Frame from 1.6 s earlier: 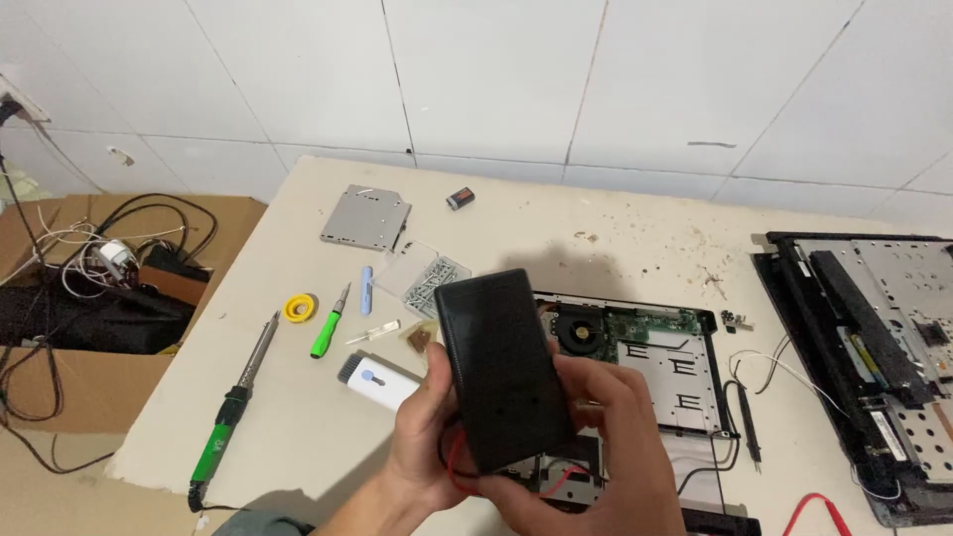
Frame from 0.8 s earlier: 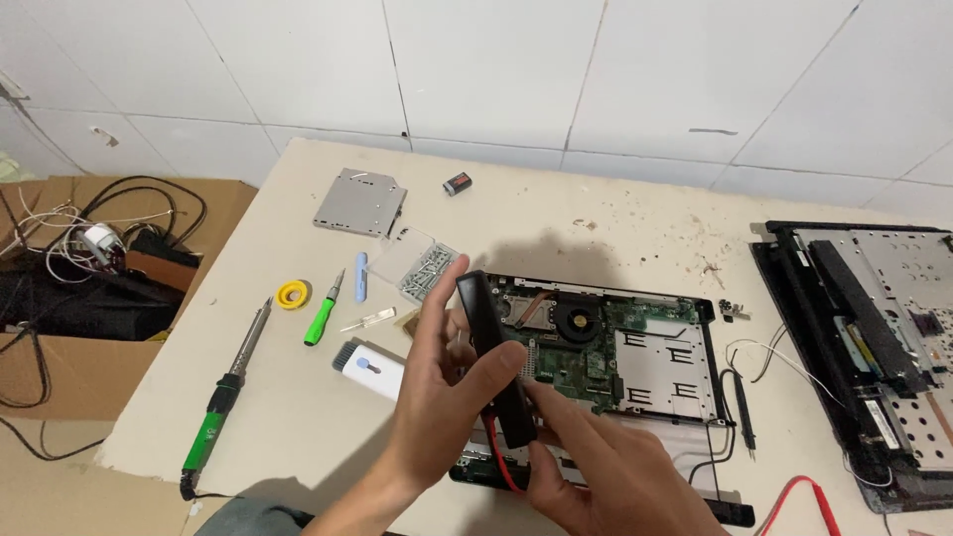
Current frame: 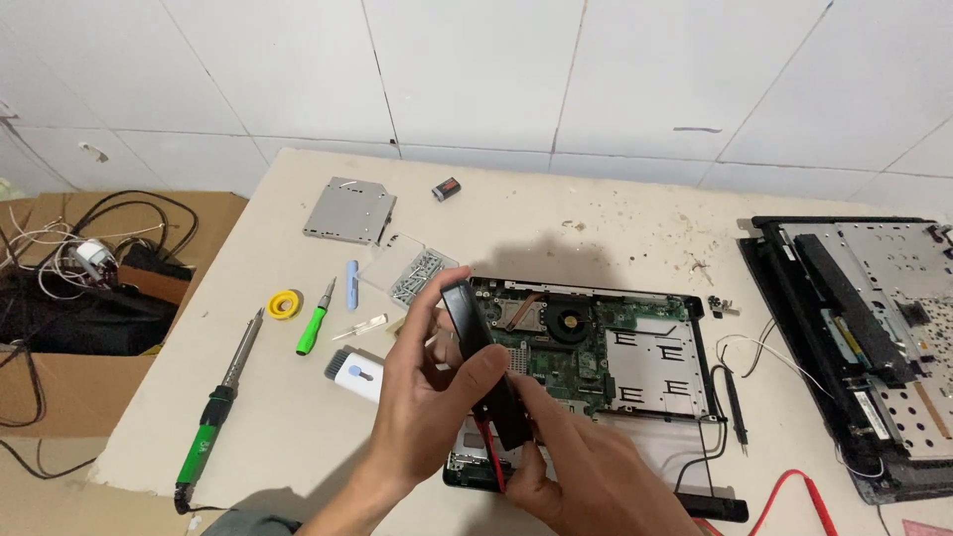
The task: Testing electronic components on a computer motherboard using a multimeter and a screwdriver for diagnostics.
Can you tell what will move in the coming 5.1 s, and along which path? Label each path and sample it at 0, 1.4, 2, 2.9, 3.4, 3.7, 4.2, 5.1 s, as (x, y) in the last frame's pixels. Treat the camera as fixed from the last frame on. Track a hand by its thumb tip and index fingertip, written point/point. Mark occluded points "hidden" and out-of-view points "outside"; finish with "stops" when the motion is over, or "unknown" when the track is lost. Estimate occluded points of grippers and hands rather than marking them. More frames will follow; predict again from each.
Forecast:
black digital multimeter: (485, 365) (537, 413) (539, 410) (526, 410) (543, 433) (547, 446) (551, 452) (492, 371)
left hand: (498, 346)/(471, 271) (569, 473)/(552, 342) (548, 460)/(548, 340) (551, 475)/(551, 347) (567, 462)/(556, 379) (552, 472)/(549, 405) (550, 475)/(524, 420) (421, 311)/(528, 324)
right hand: (532, 458)/(513, 372) (567, 471)/(557, 340) (578, 484)/(543, 355) (546, 458)/(597, 315) (561, 482)/(560, 387) (565, 474)/(575, 414) (544, 470)/(580, 409) (465, 456)/(524, 355)

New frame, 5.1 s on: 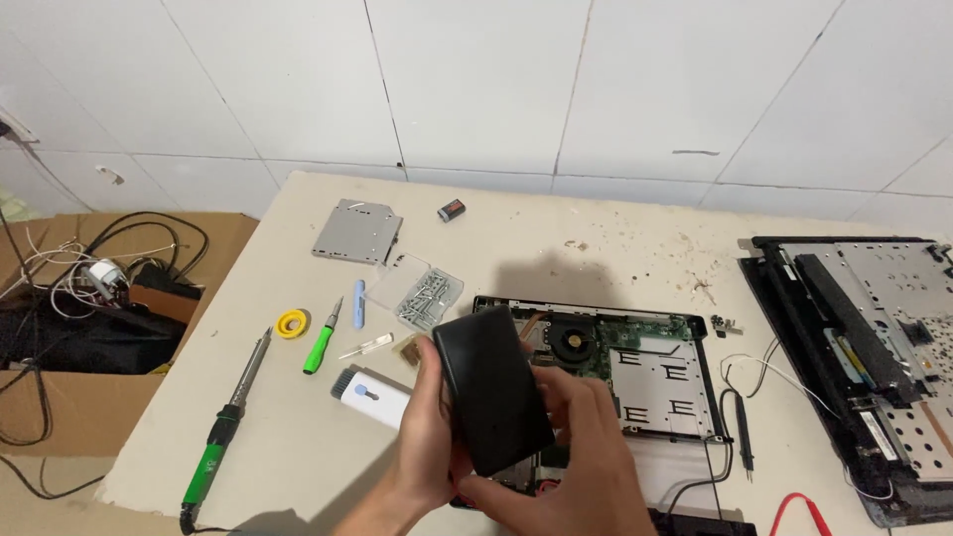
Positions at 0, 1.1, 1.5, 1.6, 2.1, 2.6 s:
black digital multimeter: (493, 390) (471, 368) (498, 359) (525, 384) (540, 399) (540, 400)
left hand: (423, 331)/(529, 343) (444, 333)/(450, 331) (456, 345)/(522, 348) (487, 367)/(546, 365) (495, 387)/(514, 356) (514, 367)/(537, 408)
right hand: (466, 477)/(524, 374) (509, 423)/(505, 387) (540, 400)/(546, 369) (526, 410)/(543, 376) (538, 407)/(557, 417) (545, 408)/(560, 426)

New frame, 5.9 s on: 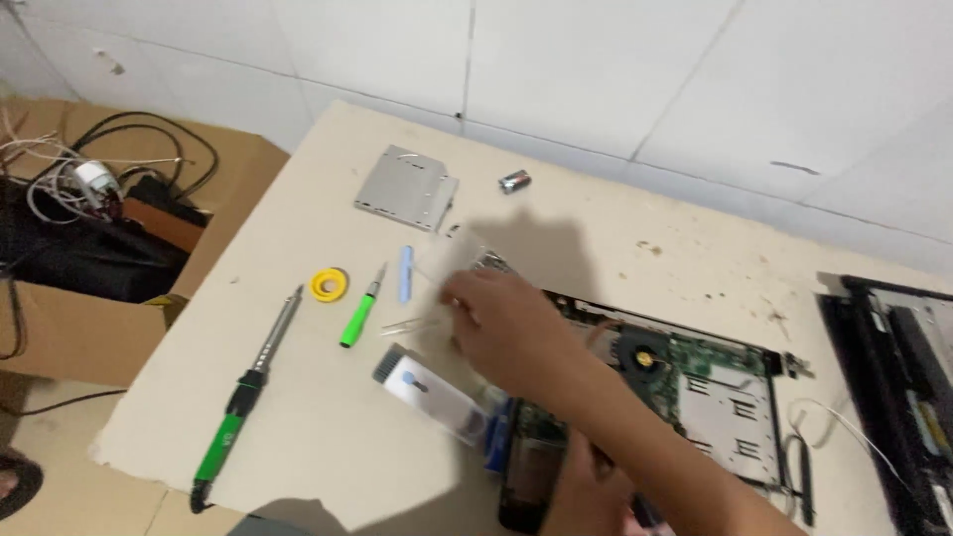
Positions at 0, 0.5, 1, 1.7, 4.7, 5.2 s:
black digital multimeter: (618, 462) (613, 460) (608, 458) (516, 323) (886, 530) (702, 509)
blue-handled screwdriver: (505, 414) (505, 414) (505, 414) (505, 414) outside outside
right hand: (455, 313)/(440, 309) (320, 344)/(306, 343) unknown

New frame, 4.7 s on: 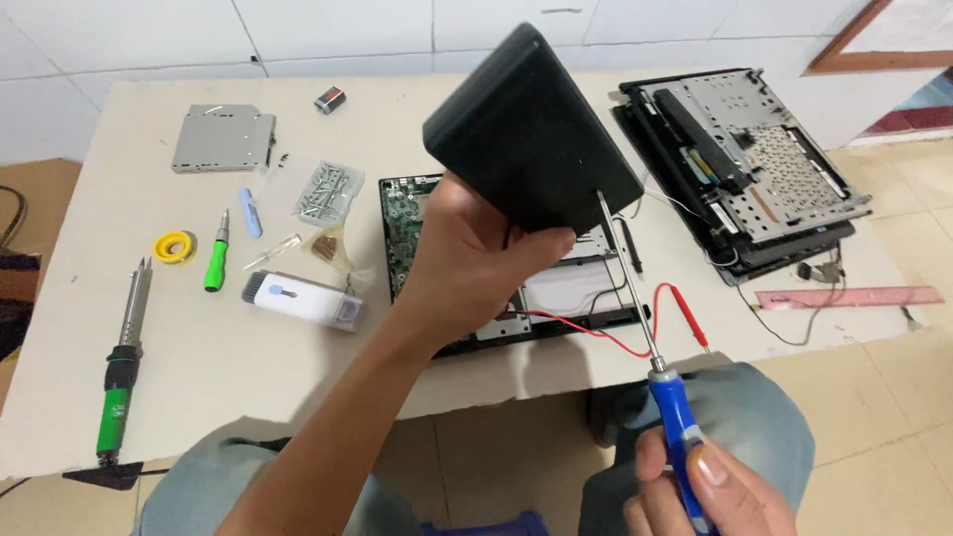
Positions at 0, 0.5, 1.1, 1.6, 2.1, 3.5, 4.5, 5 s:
black digital multimeter: (532, 134) (460, 203) (443, 224) (450, 208) (433, 207) (502, 237) stops
blue-handled screwdriver: (663, 380) (603, 358) (549, 339) (538, 302) (524, 271) (541, 195) stops
left hand: (569, 231)/(549, 182) (511, 227)/(484, 168) (488, 236)/(473, 198) (468, 238)/(451, 182) (452, 232)/(439, 213) (525, 252)/(526, 246) stops

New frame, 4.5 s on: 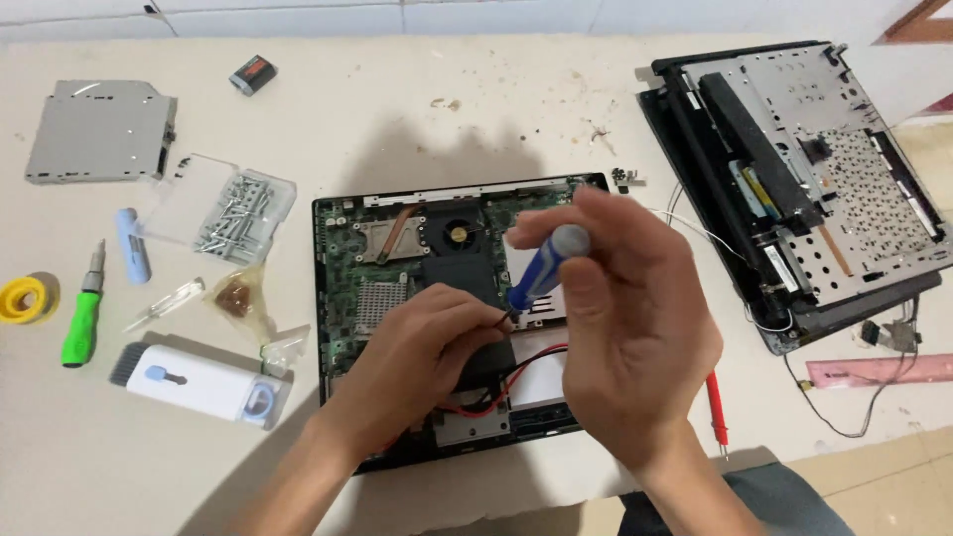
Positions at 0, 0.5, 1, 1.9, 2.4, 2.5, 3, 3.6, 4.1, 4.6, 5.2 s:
black digital multimeter: (469, 316) (467, 318) (466, 317) (466, 316) (473, 325) (478, 324) (473, 321) (476, 326) (478, 326) (469, 366) (469, 366)
blue-handled screwdriver: (526, 293) (520, 294) (538, 276) (532, 283) (562, 286) (558, 290) (508, 296) (525, 306) (524, 317) (518, 301) (511, 300)
left hand: (498, 333)/(504, 325) (502, 337)/(504, 324) (500, 337)/(503, 325) (476, 332)/(499, 319) (439, 318)/(490, 296) (441, 317)/(480, 306) (459, 334)/(477, 328) (456, 335)/(488, 326) (483, 336)/(487, 330) (516, 319)/(514, 302) (507, 322)/(532, 295)
right hand: (577, 263)/(571, 205) (579, 259)/(562, 208) (549, 259)/(551, 211) (505, 283)/(531, 260) (592, 264)/(593, 203) (577, 269)/(578, 212) (503, 314)/(553, 206) (559, 265)/(550, 231) (521, 292)/(542, 237) (553, 288)/(510, 266) (550, 264)/(516, 251)

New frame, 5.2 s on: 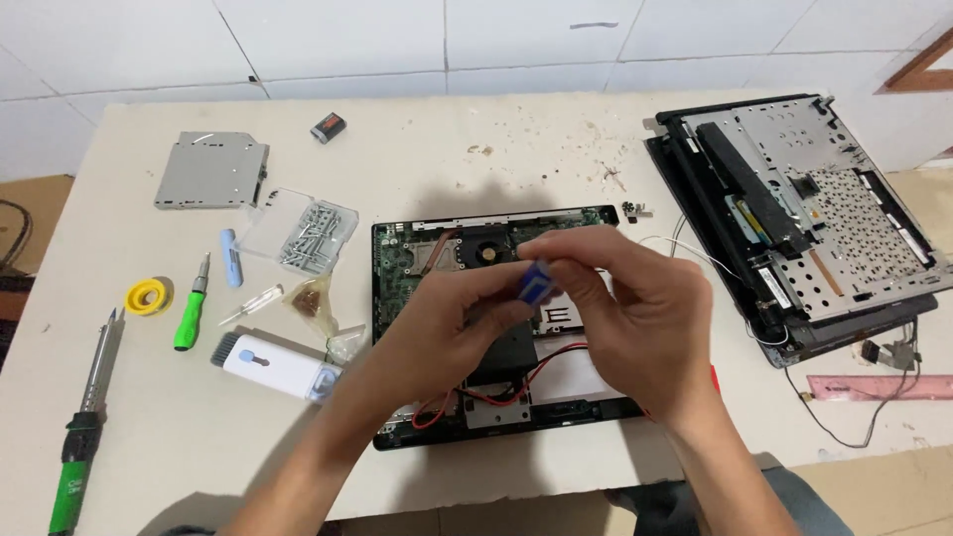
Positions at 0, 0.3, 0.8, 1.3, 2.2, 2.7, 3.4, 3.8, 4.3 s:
blue-handled screwdriver: (532, 287) (530, 298) (528, 285) (529, 284) (532, 279) (532, 283) (512, 277) (527, 283) (598, 278)
left hand: (529, 308)/(548, 289) (559, 304)/(513, 306) (547, 313)/(533, 297) (532, 307)/(535, 291) (527, 324)/(537, 284) (512, 330)/(520, 291) (511, 301)/(523, 275) (514, 315)/(521, 259) (494, 385)/(468, 271)
right hand: (559, 257)/(535, 248) (528, 280)/(542, 245) (548, 271)/(526, 244) (554, 272)/(531, 236) (507, 277)/(526, 228) (512, 272)/(512, 241) (528, 263)/(506, 223) (542, 262)/(544, 205) (652, 237)/(649, 218)

